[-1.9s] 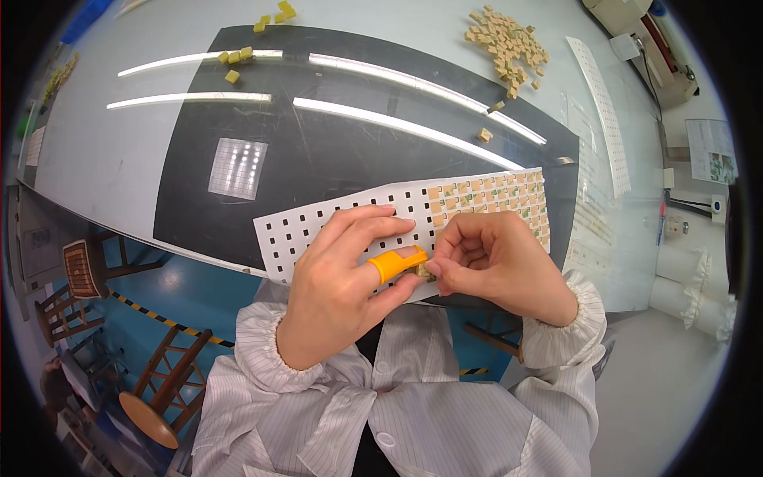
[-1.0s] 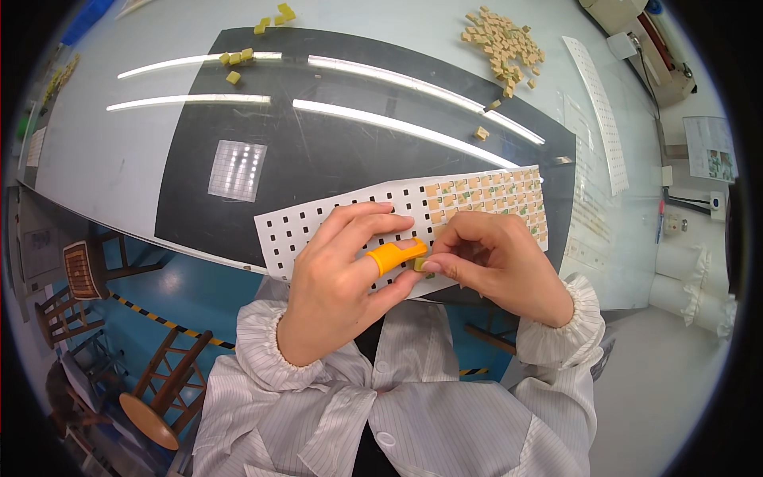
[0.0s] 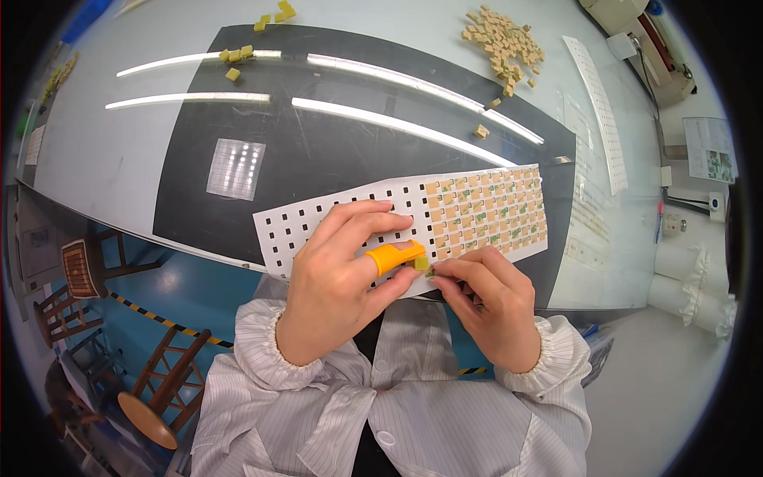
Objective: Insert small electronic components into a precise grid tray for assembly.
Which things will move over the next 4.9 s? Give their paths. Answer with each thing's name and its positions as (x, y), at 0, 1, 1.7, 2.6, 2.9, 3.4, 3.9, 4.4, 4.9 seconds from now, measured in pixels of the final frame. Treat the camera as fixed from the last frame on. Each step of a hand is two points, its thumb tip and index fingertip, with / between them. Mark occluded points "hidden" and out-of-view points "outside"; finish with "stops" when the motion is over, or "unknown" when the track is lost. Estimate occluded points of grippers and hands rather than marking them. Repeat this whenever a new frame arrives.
right hand: (440, 282)/(444, 270) (435, 262)/(441, 266) (433, 263)/(439, 267) (463, 223)/(475, 221) (470, 248)/(477, 233) (448, 273)/(454, 260) stops

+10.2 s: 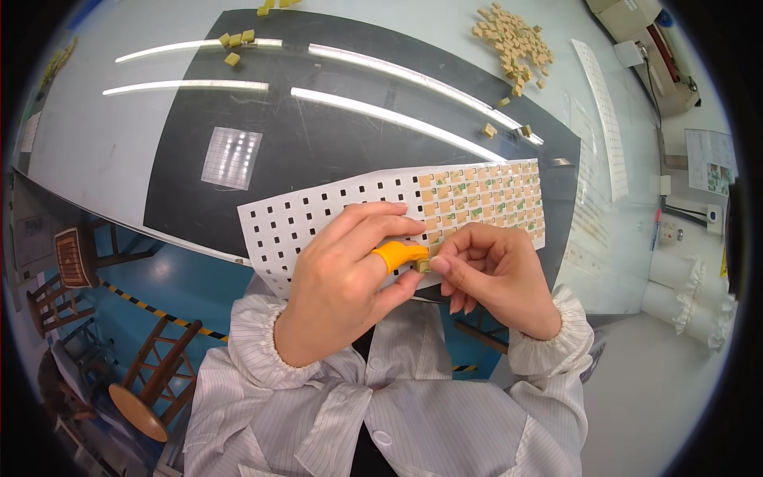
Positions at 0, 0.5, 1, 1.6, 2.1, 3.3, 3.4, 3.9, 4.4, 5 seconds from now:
bunch of yellow blocks: (254, 26) (254, 26) (254, 26) (254, 26) (262, 34) (307, 110) stops
yellow rectangular block: hidden hidden hidden hidden hidden (372, 97) (375, 98) (357, 96) (352, 92) (367, 95)
left hand: (406, 274)/(413, 247) (406, 276)/(413, 249) (407, 274)/(415, 245) (424, 272)/(427, 242) (437, 277)/(437, 247) (425, 280)/(419, 262) (425, 280)/(418, 262) (429, 278)/(429, 247) stops
right hand: (432, 264)/(440, 269) (431, 264)/(440, 268) (425, 269)/(443, 264) (499, 120)/(502, 113) (278, 26)/outside (383, 108)/(386, 89) (383, 111)/(385, 93) (370, 104)/(361, 88) (364, 101)/(347, 87) (379, 105)/(367, 92)

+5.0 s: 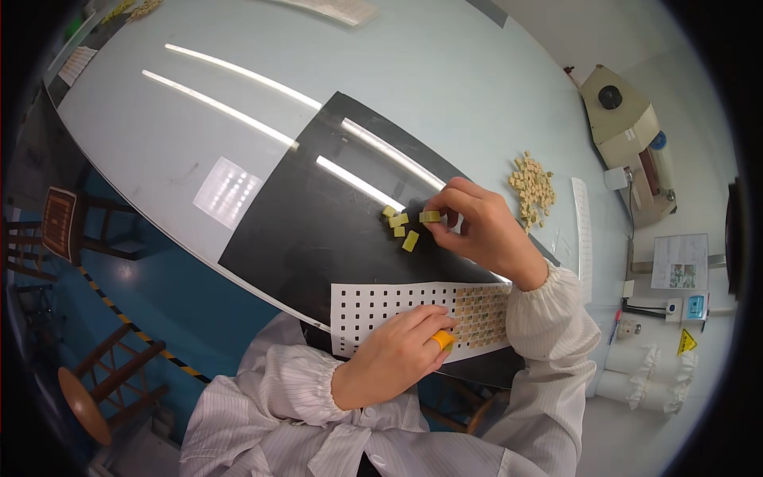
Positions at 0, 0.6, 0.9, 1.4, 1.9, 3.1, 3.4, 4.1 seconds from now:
yellow rectangular block: (430, 217) (447, 341) (446, 341) (450, 343) (446, 345) stops
left hand: (442, 356)/(445, 334) (431, 348)/(436, 323) (430, 350)/(434, 322) (439, 353)/(445, 331) (430, 350)/(439, 334) stops
right hand: (436, 226)/(432, 216) (456, 350)/(455, 337) (449, 354)/(454, 337) (478, 340)/(483, 330) (462, 337)/(469, 328) (458, 346)/(454, 346) (457, 347)/(454, 346) (460, 337)/(469, 323)

